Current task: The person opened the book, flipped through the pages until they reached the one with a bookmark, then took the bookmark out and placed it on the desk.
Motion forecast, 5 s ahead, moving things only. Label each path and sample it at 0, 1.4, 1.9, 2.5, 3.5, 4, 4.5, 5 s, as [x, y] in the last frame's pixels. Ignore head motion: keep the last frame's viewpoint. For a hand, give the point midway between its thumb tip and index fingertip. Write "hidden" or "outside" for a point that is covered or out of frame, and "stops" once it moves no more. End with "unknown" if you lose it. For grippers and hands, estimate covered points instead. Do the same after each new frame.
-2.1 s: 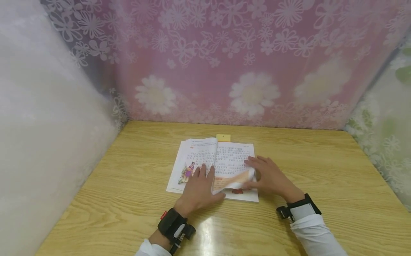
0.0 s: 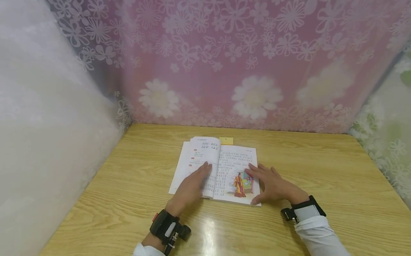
left hand: [206, 175] [220, 176] [201, 169] [202, 171] [229, 185] [222, 180] [209, 169] [197, 168]
right hand: [250, 185] [249, 170] [251, 182] [252, 185] [249, 180] [248, 172] [250, 178] [253, 184]

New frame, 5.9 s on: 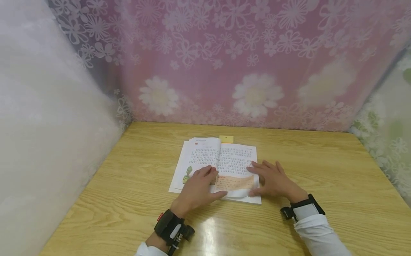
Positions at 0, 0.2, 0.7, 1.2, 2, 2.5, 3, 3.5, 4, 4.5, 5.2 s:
left hand: [224, 181] [228, 184] [225, 179] [215, 169] [196, 168] [214, 177] [228, 181] [221, 177] [201, 169] [198, 170] [215, 180]

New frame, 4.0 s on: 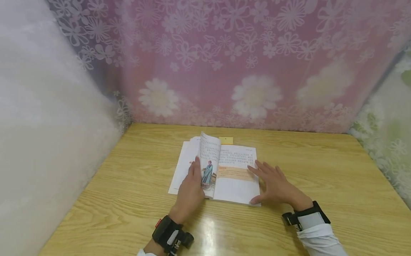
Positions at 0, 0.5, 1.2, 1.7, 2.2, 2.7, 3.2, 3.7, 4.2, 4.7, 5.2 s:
left hand: [201, 170] [197, 171] [214, 182] [225, 182] [218, 176] [204, 170] [197, 169] [205, 175] [210, 177] [213, 177] [225, 181]
right hand: [252, 183] [252, 185] [250, 183] [250, 177] [252, 172] [252, 182] [252, 185] unknown

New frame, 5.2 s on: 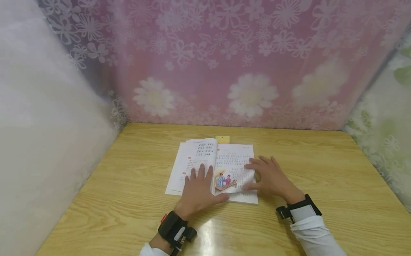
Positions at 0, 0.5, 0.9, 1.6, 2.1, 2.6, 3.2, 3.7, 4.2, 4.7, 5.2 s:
left hand: [221, 180] [216, 176] [205, 170] [193, 170] [201, 172] [209, 176] [221, 182] [220, 179] [208, 170] [194, 168] [195, 170]
right hand: [247, 177] [246, 167] [247, 173] [248, 182] unknown

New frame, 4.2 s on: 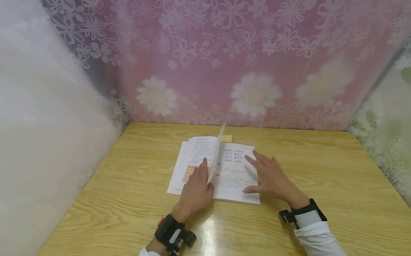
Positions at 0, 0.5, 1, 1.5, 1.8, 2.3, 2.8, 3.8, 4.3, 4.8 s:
left hand: [211, 170] [196, 167] [197, 169] [204, 175] [207, 176] [224, 183] [220, 179] [196, 169] [203, 172] [214, 176]
right hand: [248, 173] [250, 182] [251, 183] [250, 183] [250, 182] [249, 178] [246, 166] [249, 175] [252, 183] [252, 183]

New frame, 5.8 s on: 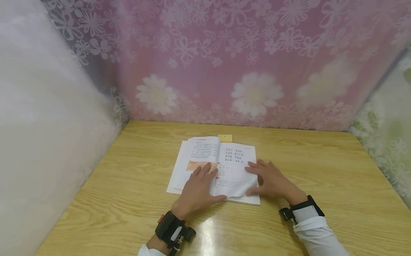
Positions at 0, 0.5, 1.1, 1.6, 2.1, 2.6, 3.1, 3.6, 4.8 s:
left hand: [224, 183] [223, 179] [208, 169] [197, 169] [200, 170] [213, 177] [228, 182] [220, 177] [197, 169]
right hand: [248, 180] [246, 171] [250, 177] [251, 182] [251, 183] [250, 181] [249, 176] [250, 169] [251, 182]

